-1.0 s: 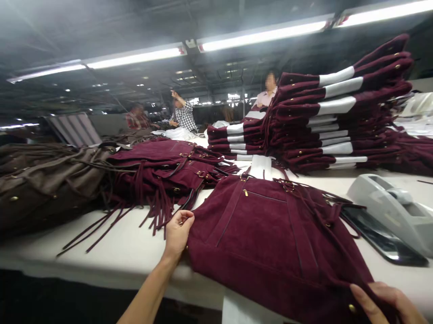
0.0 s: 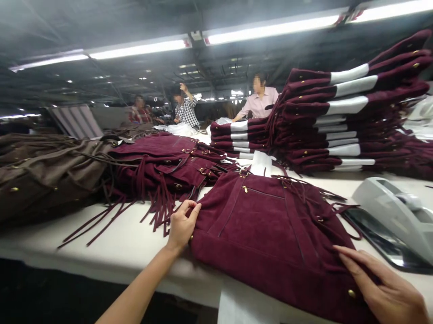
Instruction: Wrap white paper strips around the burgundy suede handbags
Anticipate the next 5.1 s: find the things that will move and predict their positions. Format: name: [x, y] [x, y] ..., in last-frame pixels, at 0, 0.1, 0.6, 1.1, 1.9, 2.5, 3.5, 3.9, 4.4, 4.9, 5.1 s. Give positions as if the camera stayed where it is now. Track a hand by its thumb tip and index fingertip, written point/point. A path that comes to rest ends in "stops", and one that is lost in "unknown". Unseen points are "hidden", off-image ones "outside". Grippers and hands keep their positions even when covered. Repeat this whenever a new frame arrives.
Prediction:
burgundy suede handbag: [267, 234] [269, 232] [267, 223] [272, 230] [274, 232] [273, 223] [273, 214] [272, 211] [275, 212] [277, 211] [274, 216]
left hand: [201, 204]/[198, 207] [197, 215]/[199, 213] [227, 265]/[229, 224] [227, 268]/[229, 246] [225, 260]/[220, 246] [235, 228]/[238, 225] [208, 197]/[204, 193] [221, 211]/[221, 207] [209, 216]/[208, 213] [237, 218]/[241, 203] [234, 218]/[232, 216]
right hand: [345, 257]/[338, 245] [347, 260]/[340, 248] [365, 222]/[362, 216] unknown

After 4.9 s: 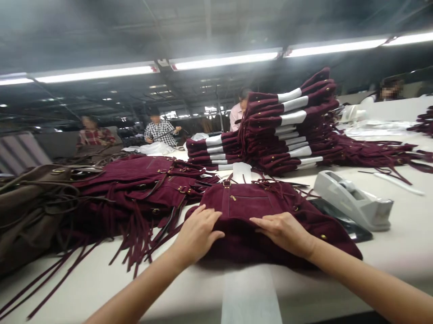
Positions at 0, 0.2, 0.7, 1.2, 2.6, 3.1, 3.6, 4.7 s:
burgundy suede handbag: [254, 218] [252, 223] [253, 222] [251, 224] [254, 233] [254, 234] [242, 238] [242, 220]
left hand: [218, 234]/[220, 217] [216, 234]/[213, 233] [207, 240]/[214, 237] [197, 236]/[211, 225] [180, 243]/[207, 241] [192, 240]/[210, 236] [171, 263]/[199, 251] [221, 252]/[225, 243]
right hand: [258, 228]/[250, 223] [271, 239]/[273, 228] [286, 234]/[285, 240] [312, 255]/[310, 236] unknown

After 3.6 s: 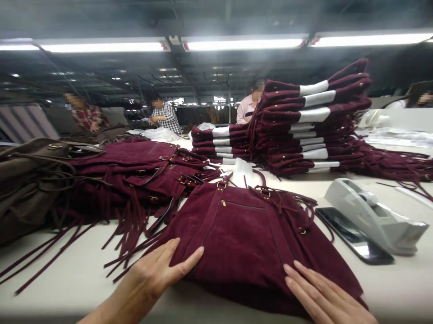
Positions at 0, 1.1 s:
burgundy suede handbag: [245, 243] [246, 222]
left hand: [164, 260]/[197, 251] [221, 255]/[225, 245]

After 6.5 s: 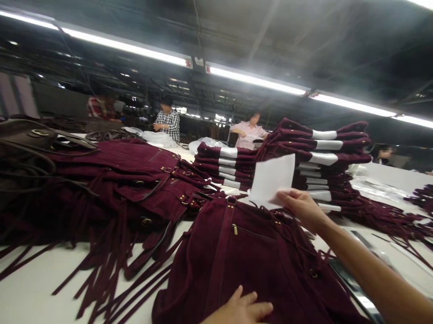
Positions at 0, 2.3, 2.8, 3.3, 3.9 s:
white paper strip: [272, 182] [280, 289] [271, 292] [272, 300] [267, 279]
right hand: [278, 192]/[274, 193] [294, 297]/[292, 310] [285, 287]/[282, 318] [277, 295]/[292, 322] [275, 274]/[279, 298]

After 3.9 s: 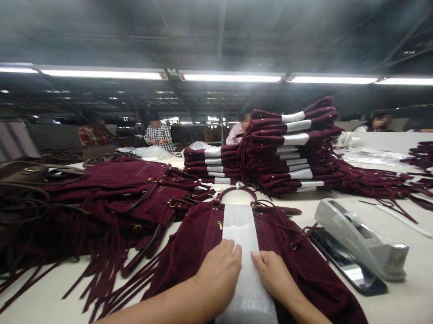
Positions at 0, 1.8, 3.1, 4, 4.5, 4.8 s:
burgundy suede handbag: [238, 261] [248, 265] [239, 267] [240, 265] [243, 260] [243, 255]
white paper strip: [244, 257] [248, 264] [246, 257] [246, 257] [248, 253] [244, 245]
left hand: [233, 266]/[239, 255] [255, 272]/[254, 250] stops
right hand: [253, 252]/[258, 272] [341, 277]/[347, 301] unknown

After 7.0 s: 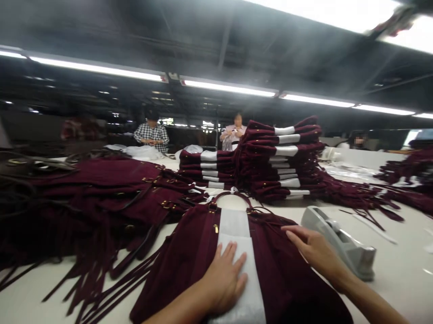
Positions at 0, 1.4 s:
right hand: [285, 231]/[278, 229] [355, 230]/[357, 237]

